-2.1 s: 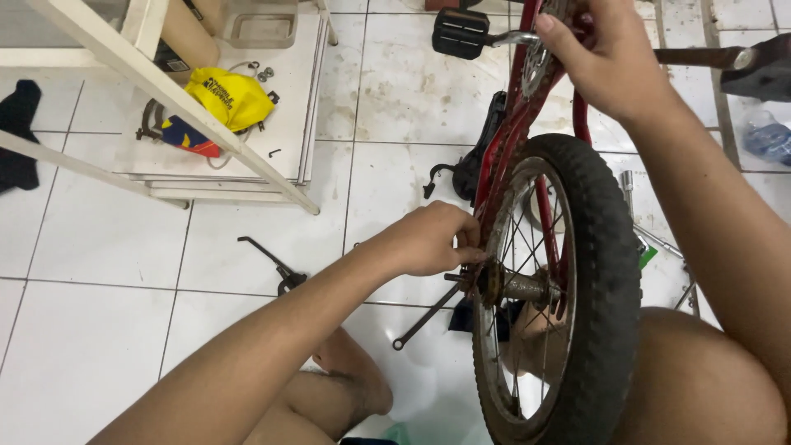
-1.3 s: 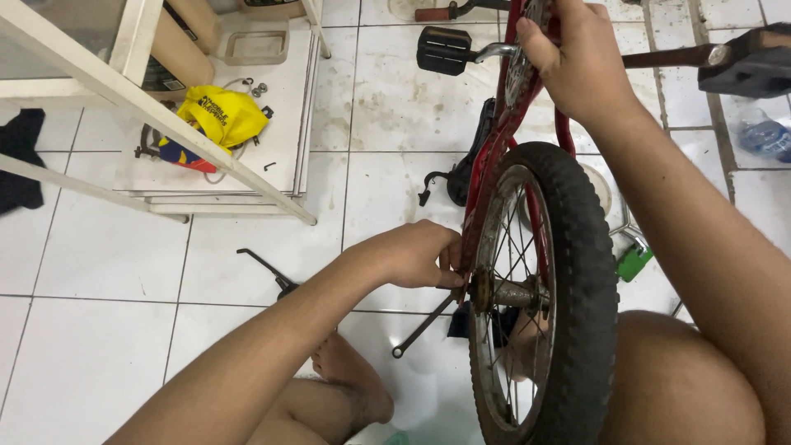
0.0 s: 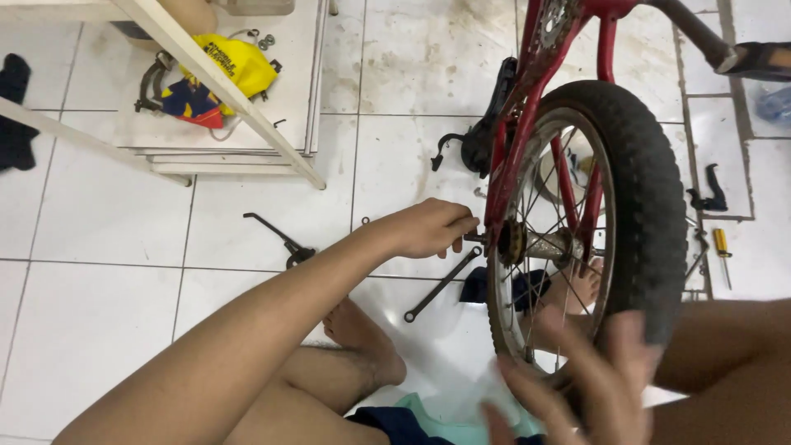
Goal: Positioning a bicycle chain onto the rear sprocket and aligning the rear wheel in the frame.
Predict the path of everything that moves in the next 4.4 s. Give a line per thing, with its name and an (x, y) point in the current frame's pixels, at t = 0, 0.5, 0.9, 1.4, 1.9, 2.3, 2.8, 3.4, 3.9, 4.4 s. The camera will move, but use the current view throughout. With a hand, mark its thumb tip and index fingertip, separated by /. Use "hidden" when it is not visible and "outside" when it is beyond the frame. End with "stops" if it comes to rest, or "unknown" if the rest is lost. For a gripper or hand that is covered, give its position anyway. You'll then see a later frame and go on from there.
long dark ring wrench: (442, 284) (442, 284) (442, 287) (447, 287) (442, 294) (461, 291) (448, 294) (456, 293) (461, 292) (451, 288)
left hand: (479, 218)/(471, 239) (489, 233)/(483, 252) (481, 240)/(475, 258) (476, 239)/(480, 241) (480, 252)/(461, 232) (479, 263)/(465, 242) (475, 263)/(465, 244) (493, 256)/(484, 236) (495, 258)/(489, 243) (480, 256)/(466, 240)
right hand: (489, 381)/(499, 349) (456, 286)/(456, 281) (437, 273)/(457, 270) (448, 283)/(444, 286) (445, 306)/(427, 302) (468, 304)/(447, 293) (454, 312)/(440, 295) (470, 295)/(445, 289) (477, 288)/(448, 295) (463, 290)/(439, 305)

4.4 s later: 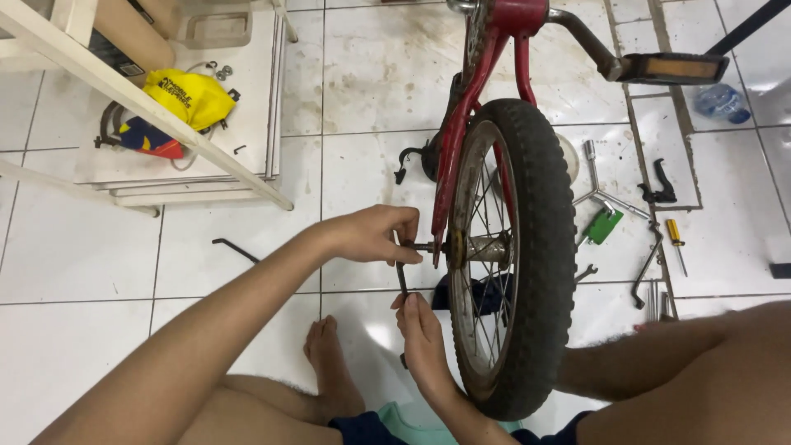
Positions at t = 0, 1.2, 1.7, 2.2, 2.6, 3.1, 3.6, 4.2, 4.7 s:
long dark ring wrench: (404, 297) (719, 251) (736, 243) (747, 229) (697, 224) (692, 215) (676, 221) (659, 242) (734, 221)
left hand: (419, 264)/(406, 250) (427, 277)/(421, 250) (445, 277)/(424, 261) (455, 286)/(424, 273) (456, 278)/(427, 257) (437, 263)/(435, 274) (443, 264)/(441, 270) (437, 263)/(435, 270) (435, 259)/(437, 268)
right hand: (413, 298)/(393, 315) (706, 245)/(686, 260) (717, 225)/(690, 259) (735, 212)/(701, 244) (688, 183)/(671, 236) (705, 165)/(676, 227) (672, 172)/(645, 238) (635, 198)/(613, 259) outside/(743, 231)

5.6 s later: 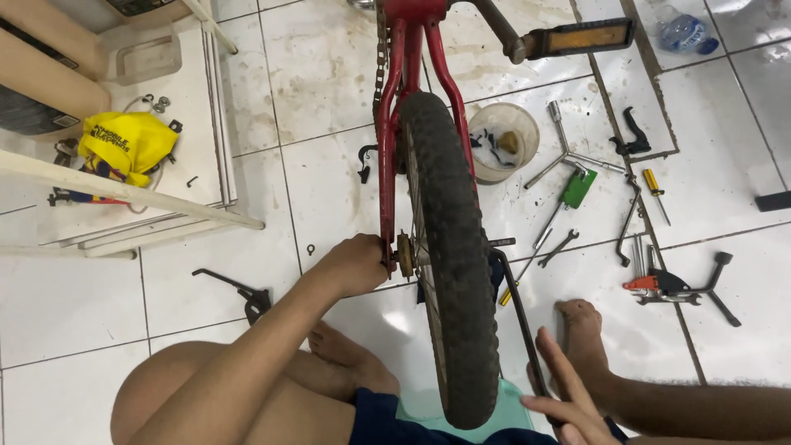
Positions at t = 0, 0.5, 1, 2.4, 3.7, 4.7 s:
long dark ring wrench: (525, 334) (509, 339) (493, 314) (491, 193) (546, 214) (504, 352)
right hand: (558, 420)/(523, 402) (550, 376)/(537, 350) (531, 327)/(514, 317) (492, 116)/(480, 126) (617, 156)/(566, 196) (508, 415)/(500, 376)

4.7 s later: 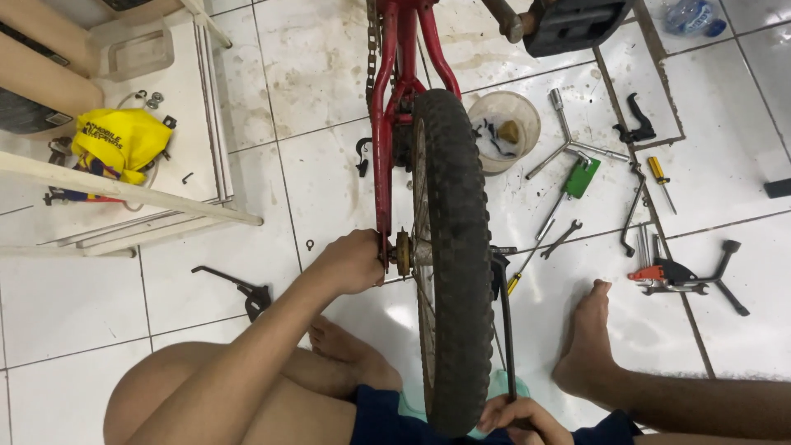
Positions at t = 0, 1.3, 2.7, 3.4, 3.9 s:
long dark ring wrench: (508, 346) (494, 174) (500, 278) (507, 164) (523, 345)
right hand: (512, 410)/(504, 370) (473, 139)/(475, 148) (507, 264)/(480, 293) (483, 177)/(486, 183) (541, 323)/(494, 323)

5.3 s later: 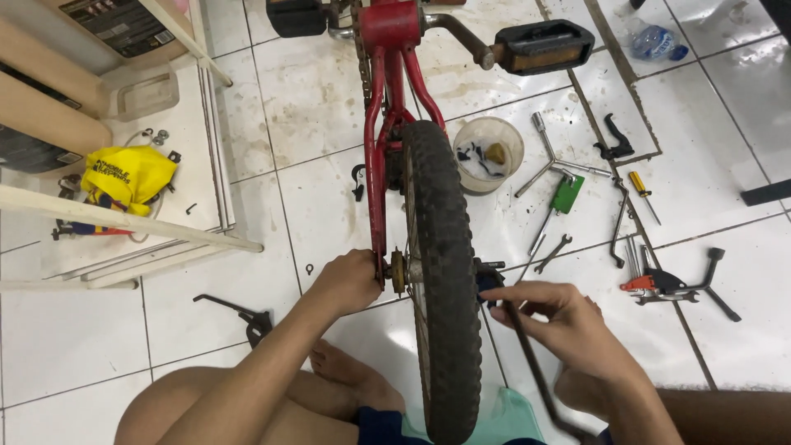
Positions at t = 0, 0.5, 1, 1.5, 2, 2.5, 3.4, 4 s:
bicycle wheel with black tire: (441, 277) (440, 280) (440, 277) (427, 287) (440, 300) (452, 294) (429, 309) (442, 301)
long dark ring wrench: (529, 352) (483, 280) hidden hidden hidden hidden (468, 320) hidden
left hand: (368, 282)/(373, 286) (370, 283)/(374, 284) (370, 283)/(374, 284) (379, 301)/(378, 309) (392, 318)/(384, 318) (385, 309)/(382, 301) (376, 322)/(371, 327) (386, 314)/(381, 319)
right hand: (497, 313)/(479, 300) (489, 287)/(476, 291) (503, 266)/(489, 258) (502, 262)/(489, 261) (498, 270)/(485, 267) (490, 276)/(480, 273) (473, 291)/(462, 289) (480, 285)/(470, 284)

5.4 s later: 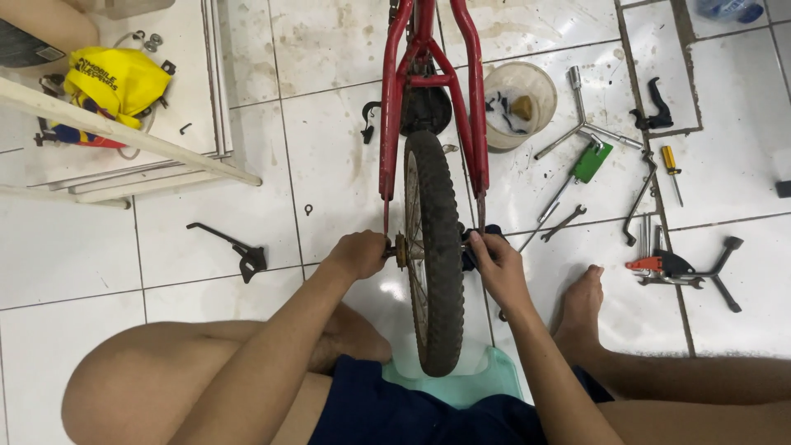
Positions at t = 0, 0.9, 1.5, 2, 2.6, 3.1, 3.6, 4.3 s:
left hand: (378, 255)/(373, 264) (372, 253)/(369, 262) (371, 255)/(368, 264) (372, 255)/(368, 264) (372, 255)/(368, 264) (372, 255)/(369, 264) (376, 253)/(373, 263) (377, 255)/(381, 248)
right hand: (470, 232)/(463, 241) (458, 239)/(456, 242) (456, 247)/(462, 232) (455, 247)/(458, 241) (458, 235)/(458, 236) (449, 249)/(457, 232) (459, 244)/(461, 233) (462, 242)/(460, 245)

